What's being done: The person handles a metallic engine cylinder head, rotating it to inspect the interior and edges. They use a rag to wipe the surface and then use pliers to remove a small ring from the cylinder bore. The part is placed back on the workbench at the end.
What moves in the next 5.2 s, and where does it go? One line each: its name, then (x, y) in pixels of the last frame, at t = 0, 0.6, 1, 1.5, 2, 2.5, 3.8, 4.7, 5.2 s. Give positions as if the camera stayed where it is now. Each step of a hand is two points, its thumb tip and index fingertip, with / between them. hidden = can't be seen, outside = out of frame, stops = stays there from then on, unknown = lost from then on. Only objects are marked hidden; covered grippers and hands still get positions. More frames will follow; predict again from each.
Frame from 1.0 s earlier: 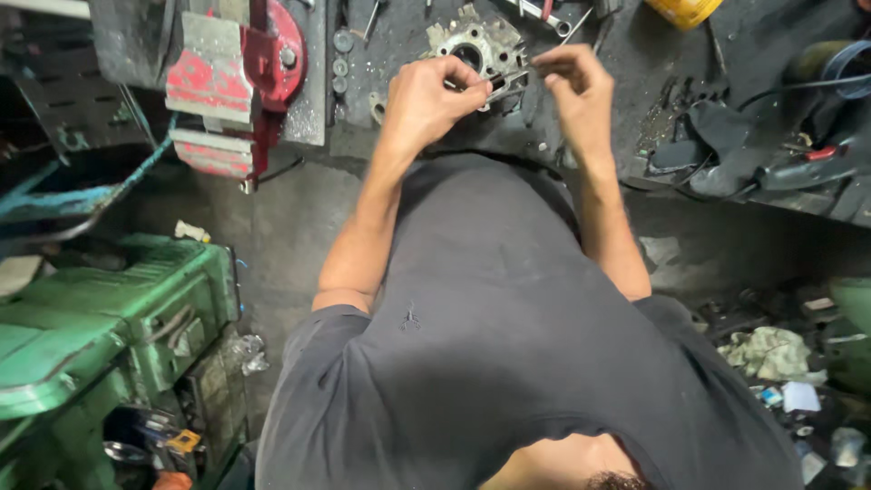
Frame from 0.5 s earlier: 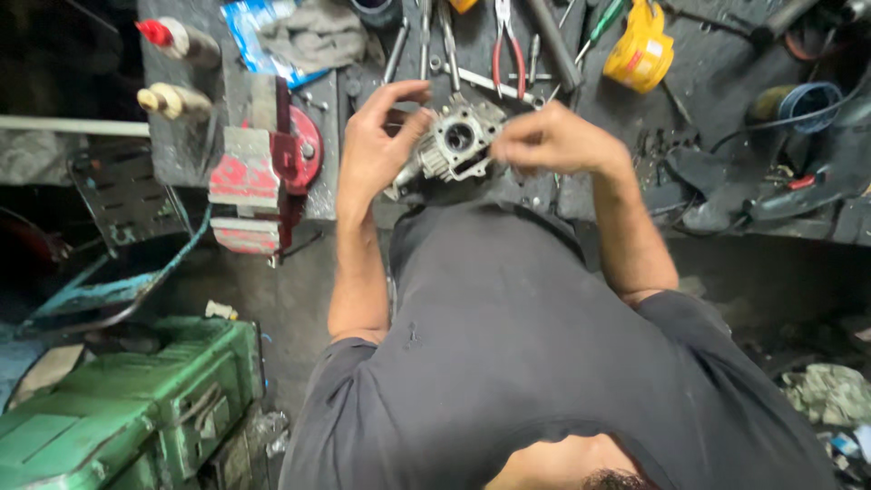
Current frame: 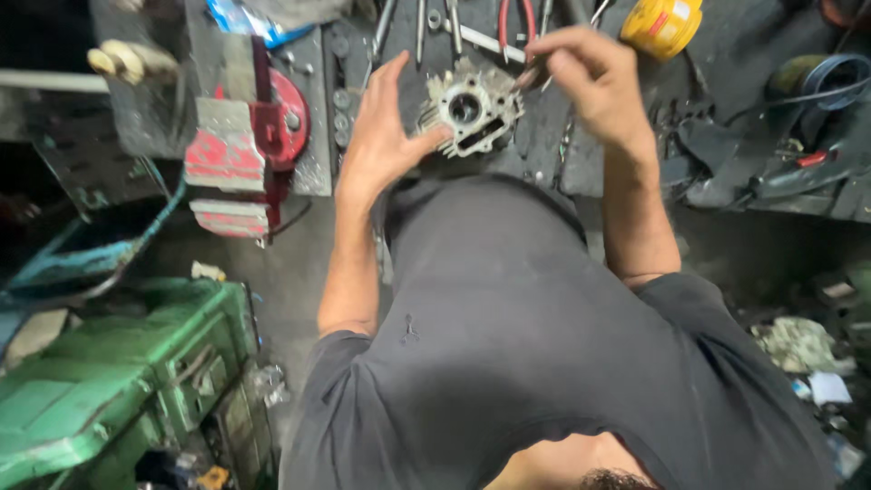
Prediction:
metal engine cylinder head: (471, 109) (471, 109) (448, 111) (438, 106) (442, 106) (444, 112) (455, 106) stops
small metal pin: (527, 78) (520, 88) (549, 81) hidden hidden hidden hidden hidden hidden
left hand: (445, 129)/(401, 57) (477, 155)/(423, 85) (397, 116)/(458, 139) (437, 134)/(400, 99) (452, 139)/(405, 102) (453, 136)/(406, 101) (439, 81)/(438, 57) (443, 75)/(443, 53) (435, 79)/(437, 56)
right hand: (553, 60)/(537, 51) (536, 71)/(525, 68) (566, 63)/(557, 58) (506, 110)/(505, 97) (464, 150)/(476, 127) (487, 151)/(490, 126) (474, 158)/(468, 141) (477, 151)/(462, 139) (470, 154)/(459, 139)

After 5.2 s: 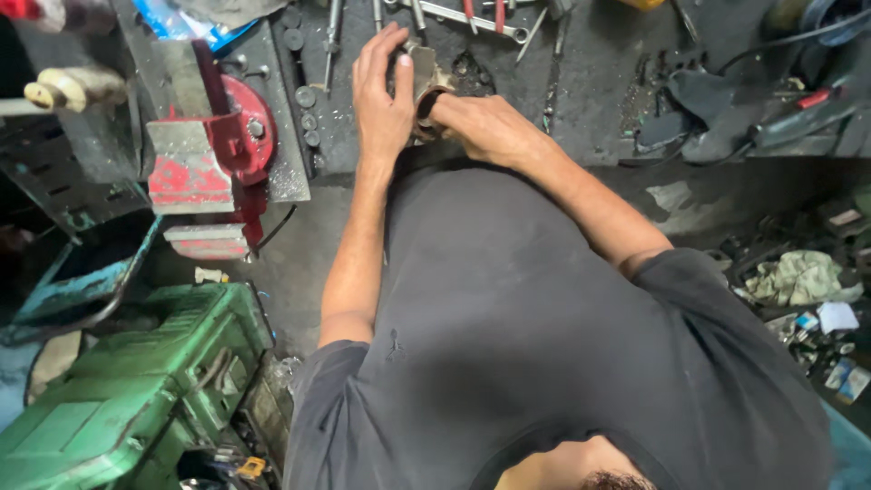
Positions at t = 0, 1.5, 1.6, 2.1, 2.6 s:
left hand: (403, 59)/(402, 34) (420, 48)/(415, 21) stops
right hand: (450, 136)/(436, 121) (458, 124)/(445, 112) (459, 123)/(445, 111) stops

